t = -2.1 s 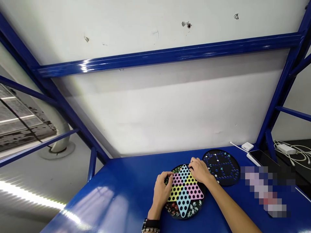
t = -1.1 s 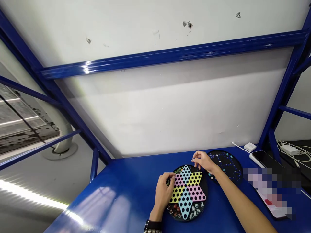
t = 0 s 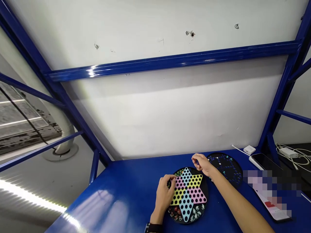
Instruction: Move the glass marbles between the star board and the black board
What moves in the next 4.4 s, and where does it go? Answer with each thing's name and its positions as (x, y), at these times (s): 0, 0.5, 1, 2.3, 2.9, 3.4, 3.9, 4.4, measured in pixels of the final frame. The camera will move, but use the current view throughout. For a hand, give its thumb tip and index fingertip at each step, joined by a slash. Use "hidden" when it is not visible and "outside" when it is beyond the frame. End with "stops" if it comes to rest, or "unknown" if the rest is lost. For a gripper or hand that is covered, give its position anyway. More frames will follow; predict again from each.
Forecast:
blue glass marbles: (196, 161) (204, 162) (211, 163) hidden hidden hidden hidden hidden
left hand: (175, 178)/(176, 178) (174, 178)/(176, 179) (175, 178)/(177, 178) (179, 174)/(182, 173) (197, 205)/(200, 208) (199, 203)/(197, 205) (199, 206)/(198, 209) (200, 203)/(198, 205)
right hand: (193, 155)/(191, 161) (192, 170)/(189, 169) (210, 163)/(210, 165) (196, 176)/(197, 179) stops

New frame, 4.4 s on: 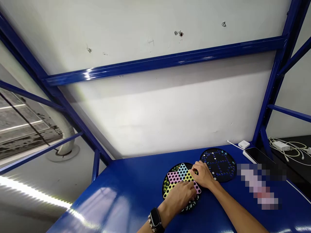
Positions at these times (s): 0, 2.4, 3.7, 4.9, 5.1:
white glass marbles: hidden (190, 210) (213, 202) (221, 213) (218, 205)
left hand: (194, 196)/(193, 197) outside (192, 200)/(192, 201) (196, 204)/(201, 203) (189, 205)/(193, 206)
right hand: (191, 169)/(194, 174) (193, 190)/(188, 202) (214, 187)/(209, 188) (216, 196)/(217, 204) (218, 192)/(215, 194)

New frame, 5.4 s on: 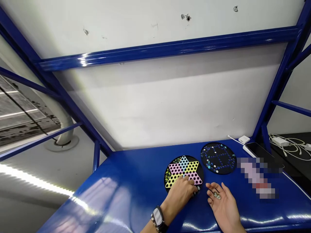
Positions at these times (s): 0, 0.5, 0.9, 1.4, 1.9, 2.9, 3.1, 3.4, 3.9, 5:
white glass marbles: (217, 195) (215, 195) (227, 162) (217, 177) (210, 187) hidden hidden hidden hidden hidden
left hand: (193, 193)/(194, 195) (203, 185)/(209, 184) (196, 191)/(197, 186) (197, 190)/(197, 190) (208, 185)/(214, 179) (170, 192)/(169, 192) (169, 192)/(170, 191) (170, 192)/(170, 191) (169, 192)/(170, 187) (192, 198)/(196, 194)
right hand: (219, 182)/(214, 184) (212, 184)/(210, 187) (225, 156)/(223, 156) (217, 168)/(212, 165) (208, 177)/(207, 179) (221, 156)/(222, 156) (221, 155)/(222, 156) (220, 155)/(221, 156) (219, 156)/(220, 157) unknown

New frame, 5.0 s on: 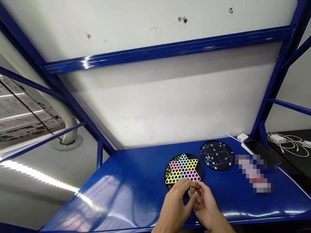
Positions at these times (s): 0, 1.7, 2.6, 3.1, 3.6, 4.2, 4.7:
left hand: (190, 192)/(194, 188) (202, 197)/(206, 193) (166, 189)/(169, 188) (173, 182)/(173, 184) (198, 194)/(203, 191) (162, 175)/(168, 170) (162, 173)/(167, 173)

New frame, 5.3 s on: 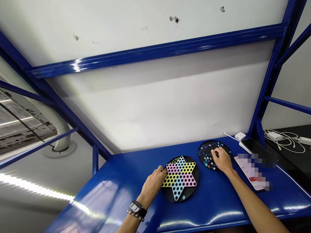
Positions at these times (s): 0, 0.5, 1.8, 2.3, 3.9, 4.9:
left hand: (161, 176)/(165, 176) (163, 175)/(165, 177) (187, 181)/(190, 174) (161, 178)/(166, 171) (186, 180)/(188, 178) (163, 175)/(165, 174)

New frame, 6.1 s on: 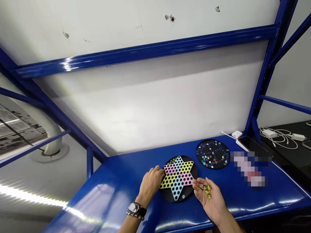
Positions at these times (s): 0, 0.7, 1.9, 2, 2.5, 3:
left hand: (162, 173)/(163, 174) (202, 192)/(204, 190) (172, 160)/(173, 161) (173, 161)/(173, 160) (171, 163)/(172, 159) (169, 161)/(172, 159)

